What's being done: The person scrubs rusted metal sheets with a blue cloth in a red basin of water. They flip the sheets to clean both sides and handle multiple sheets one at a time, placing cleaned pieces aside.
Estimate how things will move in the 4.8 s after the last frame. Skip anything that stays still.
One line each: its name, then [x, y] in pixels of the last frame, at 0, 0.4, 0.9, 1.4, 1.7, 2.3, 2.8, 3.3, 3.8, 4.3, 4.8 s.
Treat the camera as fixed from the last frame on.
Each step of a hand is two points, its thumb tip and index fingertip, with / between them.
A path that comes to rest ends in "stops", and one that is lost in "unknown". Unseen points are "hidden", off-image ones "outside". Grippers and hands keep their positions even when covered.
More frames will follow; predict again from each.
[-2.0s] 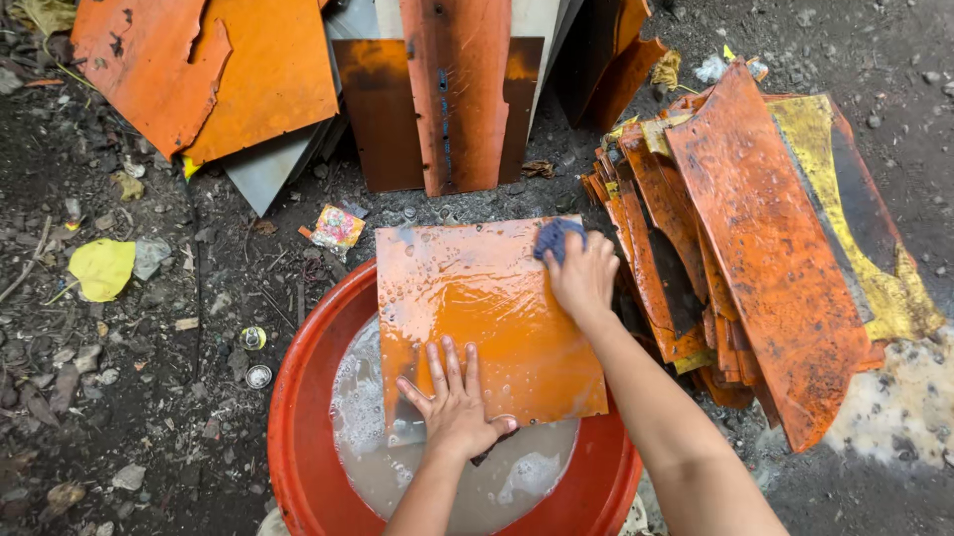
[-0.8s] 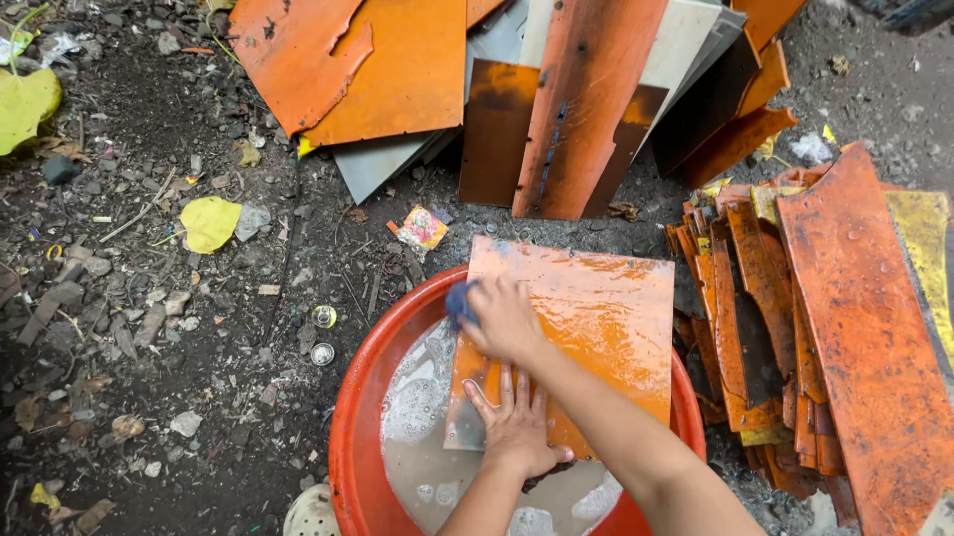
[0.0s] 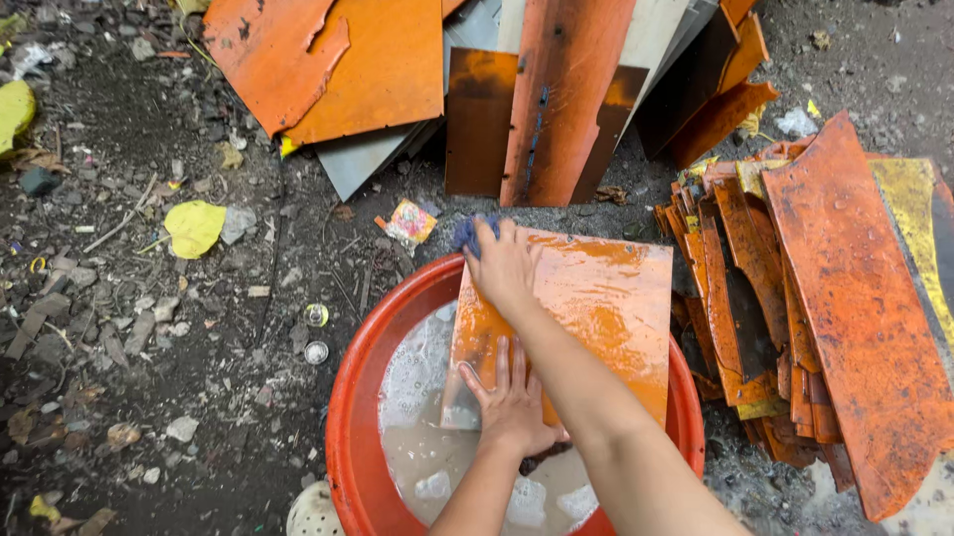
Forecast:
square orange metal sheet: [560, 333] [553, 336] [558, 339] [572, 332] [565, 336] [558, 314] [566, 312] [578, 314] [579, 315] [580, 311] [576, 319]
blue cloth: [471, 234] [640, 264] [646, 361] [582, 458] [559, 435] [496, 372] [491, 322] [476, 309] [476, 302] [472, 314] [516, 337]
left hand: [570, 437]/[535, 352] [568, 435]/[532, 349] [565, 444]/[526, 357] [553, 455]/[541, 375] [479, 438]/[470, 412] [450, 389]/[430, 363] [522, 353]/[520, 324] [500, 343]/[500, 322] [499, 326]/[500, 314] [499, 332]/[501, 315] [494, 386]/[444, 333]
right hand: [466, 256]/[475, 224] [626, 275]/[651, 254] [624, 381]/[651, 359] [580, 479]/[596, 454] [488, 517]/[499, 470] [521, 401]/[527, 357] [508, 421]/[556, 344] [511, 403]/[551, 346] [509, 402]/[549, 342] [511, 402]/[553, 343] [516, 414]/[559, 344]

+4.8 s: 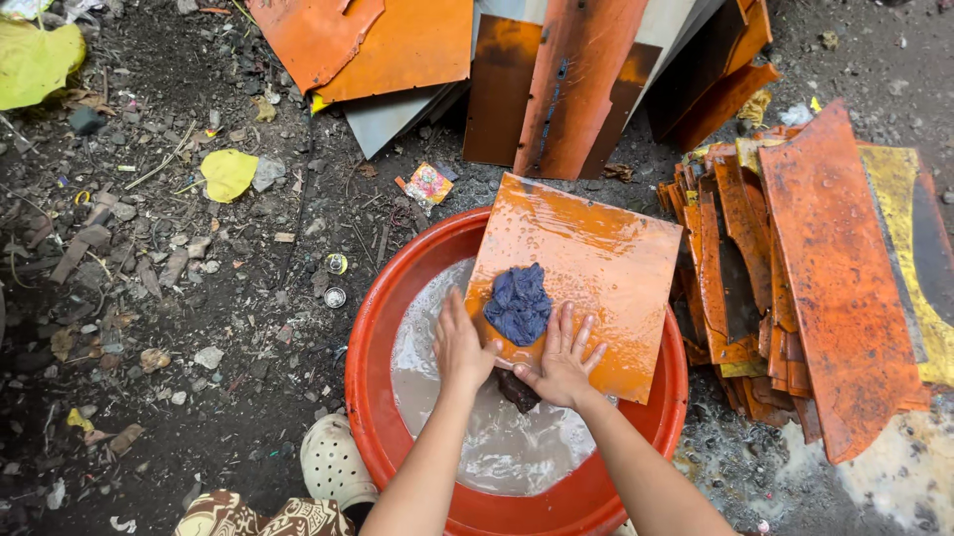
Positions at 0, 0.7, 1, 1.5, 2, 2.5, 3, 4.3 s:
square orange metal sheet: [574, 287] [569, 282] [573, 286] [565, 289] [567, 287] [570, 287] [568, 292] [557, 303]
blue cloth: [517, 304] [497, 231] [492, 241] [591, 246] [612, 310] [618, 343] [558, 354] [555, 345]
left hand: [496, 346]/[451, 294] [513, 365]/[454, 302] [513, 368]/[450, 301] [512, 371]/[450, 304] [508, 367]/[453, 305] [503, 365]/[452, 304] [496, 368]/[447, 306] [520, 347]/[480, 304]
right hand: [514, 374]/[557, 312] [496, 239]/[497, 212] [491, 260]/[483, 226] [579, 252]/[589, 225] [603, 318]/[609, 291] [610, 355]/[613, 328] [562, 378]/[551, 346] [552, 361]/[559, 330]

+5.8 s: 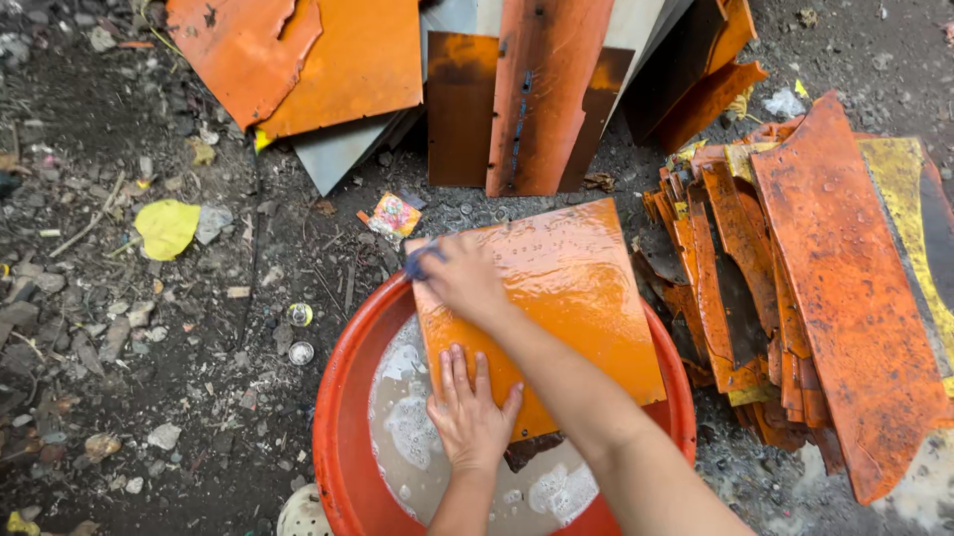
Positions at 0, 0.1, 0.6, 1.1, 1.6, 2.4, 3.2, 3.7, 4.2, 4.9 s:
square orange metal sheet: [537, 320] [543, 331] [542, 339] [539, 324] [556, 329] [534, 323] [529, 330] [522, 313] [522, 325] [530, 326]
blue cloth: [423, 262] [503, 230] [477, 297] [528, 309] [610, 460] [508, 511] [581, 340] [613, 360] [538, 375] [495, 339]
left hand: [516, 387]/[477, 354] [518, 389]/[482, 353] [516, 391]/[483, 354] [512, 390]/[480, 354] [512, 400]/[475, 359] [459, 436]/[447, 405] [467, 436]/[445, 412] [464, 424]/[441, 403] [465, 430]/[429, 396] [467, 430]/[429, 396]
right hand: [437, 275]/[433, 260] [507, 241]/[505, 227] [483, 317]/[479, 284] [523, 327]/[522, 295] [619, 456]/[636, 450] outside/[509, 482] [576, 341]/[590, 320] [609, 369]/[615, 344] [527, 410]/[526, 372] [493, 378]/[483, 344]

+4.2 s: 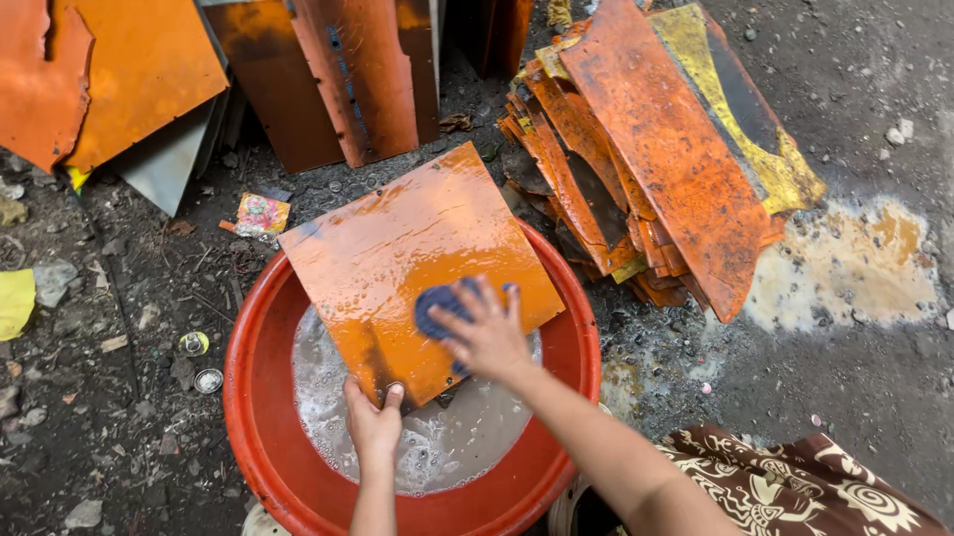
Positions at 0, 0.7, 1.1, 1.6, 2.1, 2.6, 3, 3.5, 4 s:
square orange metal sheet: [422, 274] [429, 273] [438, 275] [421, 272] [428, 281] [405, 267] [404, 236] [426, 177] [421, 283]
blue cloth: [446, 311] [398, 293] [443, 289] [525, 327] [550, 348] [577, 341] [570, 332] [603, 332] [457, 409]
left hand: [398, 384]/[356, 367] [401, 384]/[356, 367] [398, 382]/[342, 347] [389, 387]/[343, 362] [388, 404]/[354, 363] [349, 407]/[306, 364] [337, 360]/[279, 343] [431, 277]/[408, 251] [355, 357]/[394, 328]
right hand: [447, 346]/[433, 312] [407, 329]/[388, 301] [437, 313]/[434, 288] [526, 355]/[517, 329] [550, 325]/[542, 315] [561, 323]/[552, 302] [550, 321]/[551, 299] [583, 322]/[602, 302] [472, 437]/[453, 419]

